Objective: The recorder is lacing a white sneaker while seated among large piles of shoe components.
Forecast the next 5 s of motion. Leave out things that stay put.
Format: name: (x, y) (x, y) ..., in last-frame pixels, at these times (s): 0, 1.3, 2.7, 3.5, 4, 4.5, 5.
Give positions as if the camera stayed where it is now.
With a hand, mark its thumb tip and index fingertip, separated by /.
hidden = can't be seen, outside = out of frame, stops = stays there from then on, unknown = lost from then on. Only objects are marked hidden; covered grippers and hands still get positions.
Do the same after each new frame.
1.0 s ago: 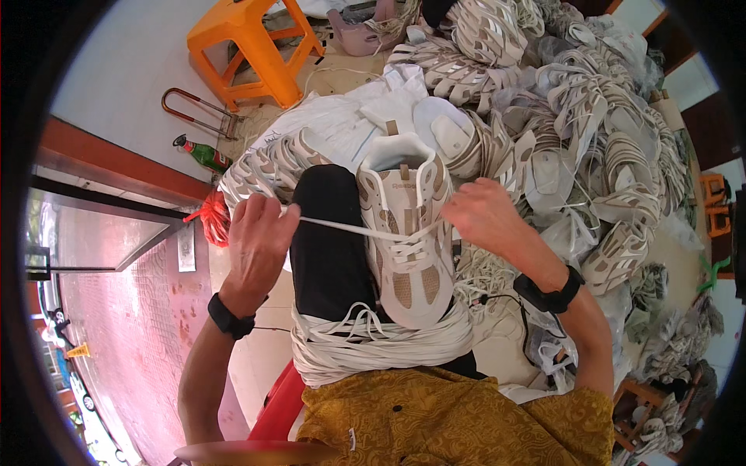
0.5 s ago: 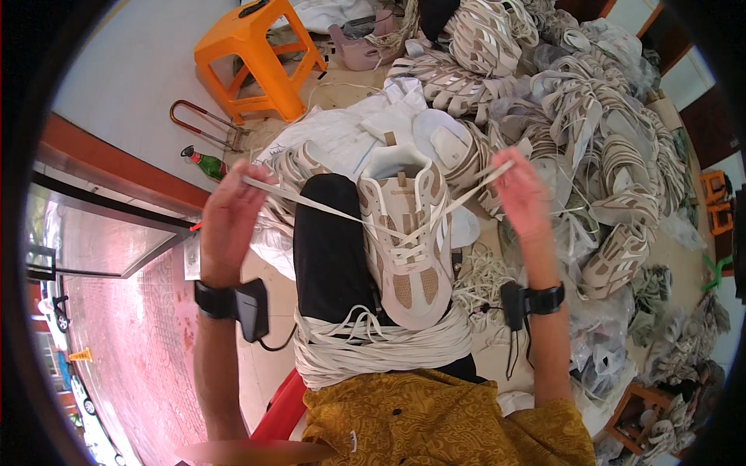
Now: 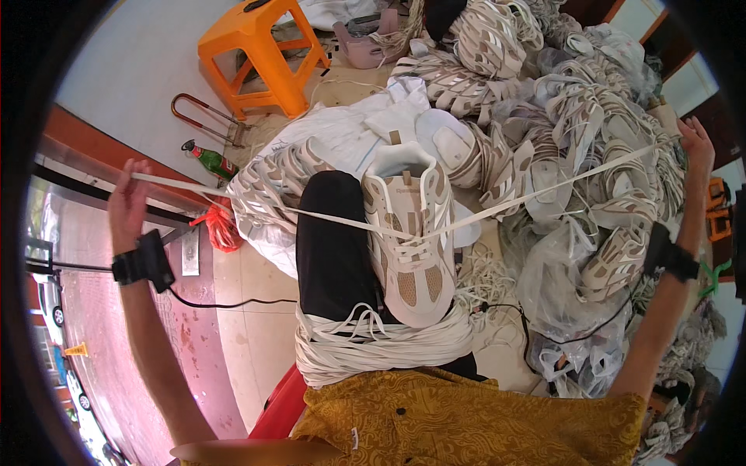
white shoelace: (414, 240) (389, 243) (398, 253) (407, 260) (411, 261) (416, 261) (409, 258)
left hand: (129, 171)/(134, 160) (373, 228)/(376, 222) (380, 255)/(380, 246) (380, 253)/(376, 251) (406, 236)/(405, 240) (412, 237)/(414, 238) (391, 228)/(391, 217)
right hand: (685, 118)/(688, 112) (409, 247)/(399, 226) (407, 260)/(395, 232) (433, 248)/(424, 230) (427, 253)/(433, 251) (431, 254)/(438, 252) (432, 242)/(423, 217)

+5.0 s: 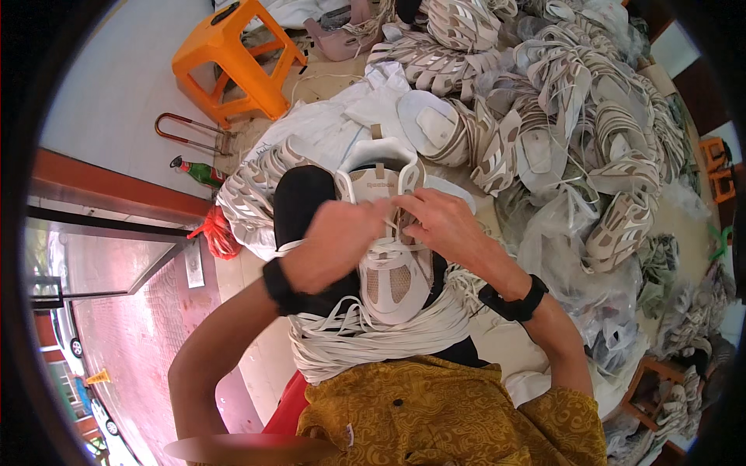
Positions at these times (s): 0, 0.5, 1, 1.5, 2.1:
white shoelace: (390, 246) (374, 237) (385, 226) (387, 235) (384, 236)
left hand: (369, 217)/(368, 206) (248, 148)/(250, 144) (138, 220)/(137, 218) (364, 238)/(368, 227) (358, 252)/(354, 245)
right hand: (413, 226)/(399, 202) (429, 177)/(425, 190) (593, 131)/(590, 134) (404, 226)/(393, 217) (400, 217)/(391, 216)

